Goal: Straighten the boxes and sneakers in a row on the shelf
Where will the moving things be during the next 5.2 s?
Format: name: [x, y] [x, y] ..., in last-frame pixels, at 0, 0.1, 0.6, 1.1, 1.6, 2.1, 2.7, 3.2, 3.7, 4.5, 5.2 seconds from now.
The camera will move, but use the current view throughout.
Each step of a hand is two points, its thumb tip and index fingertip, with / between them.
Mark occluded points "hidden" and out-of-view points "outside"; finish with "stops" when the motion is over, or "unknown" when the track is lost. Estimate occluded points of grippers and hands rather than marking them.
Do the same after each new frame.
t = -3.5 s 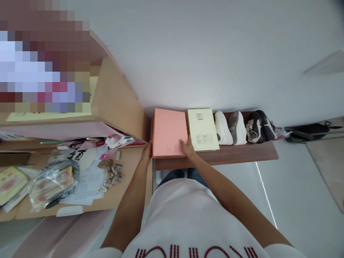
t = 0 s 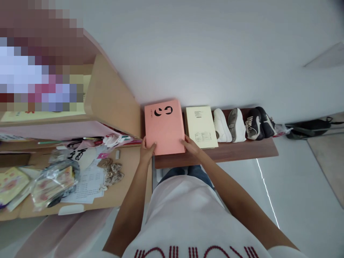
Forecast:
left hand: [156, 142]/[147, 136] [156, 142]/[147, 136] [159, 142]/[149, 137] [158, 141]/[149, 135] [192, 137]/[185, 130] [196, 134]/[189, 136] [195, 138]/[189, 136] [198, 136]/[191, 132] [200, 141]/[192, 134] [194, 138]/[194, 141] [194, 138]/[189, 141]
right hand: [179, 139]/[178, 135] [178, 139]/[177, 136] [180, 139]/[178, 136] [177, 137]/[180, 133] [204, 132]/[209, 125] [208, 135]/[208, 132] [215, 136]/[208, 135] [211, 133]/[207, 129] [208, 138]/[205, 131] [222, 139]/[221, 130] [225, 132]/[218, 128]

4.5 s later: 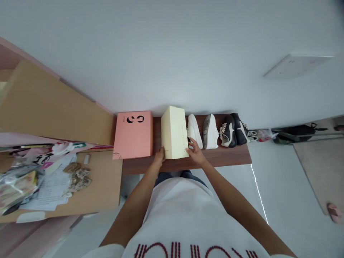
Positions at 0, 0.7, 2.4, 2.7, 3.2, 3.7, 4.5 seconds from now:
pale yellow shoebox: [175, 133] [169, 130] [168, 133] stops
white sneaker: [210, 132] [210, 132] [210, 132] [210, 132] [210, 131] [210, 130] [204, 128]
left hand: [164, 145]/[165, 148] [159, 147]/[157, 148] [163, 147]/[157, 141] [187, 144]/[183, 137] [198, 148]/[193, 143] [200, 147]/[198, 144] [198, 144]/[198, 143]
right hand: [186, 148]/[190, 138] [186, 142]/[184, 136] [183, 148]/[185, 141] [202, 142]/[202, 137] unknown

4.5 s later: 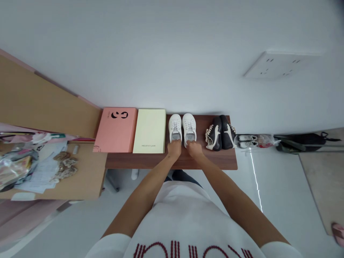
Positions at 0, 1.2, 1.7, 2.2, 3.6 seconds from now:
left hand: [178, 145]/[180, 144] [188, 145]/[190, 139] [209, 152]/[211, 144] [212, 149]/[212, 144] [217, 141]/[216, 142]
right hand: [188, 147]/[188, 146] [193, 142]/[194, 137] unknown

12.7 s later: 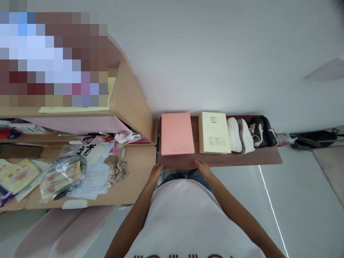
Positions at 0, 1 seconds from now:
left hand: [163, 165]/[162, 164] [168, 143]/[165, 142]

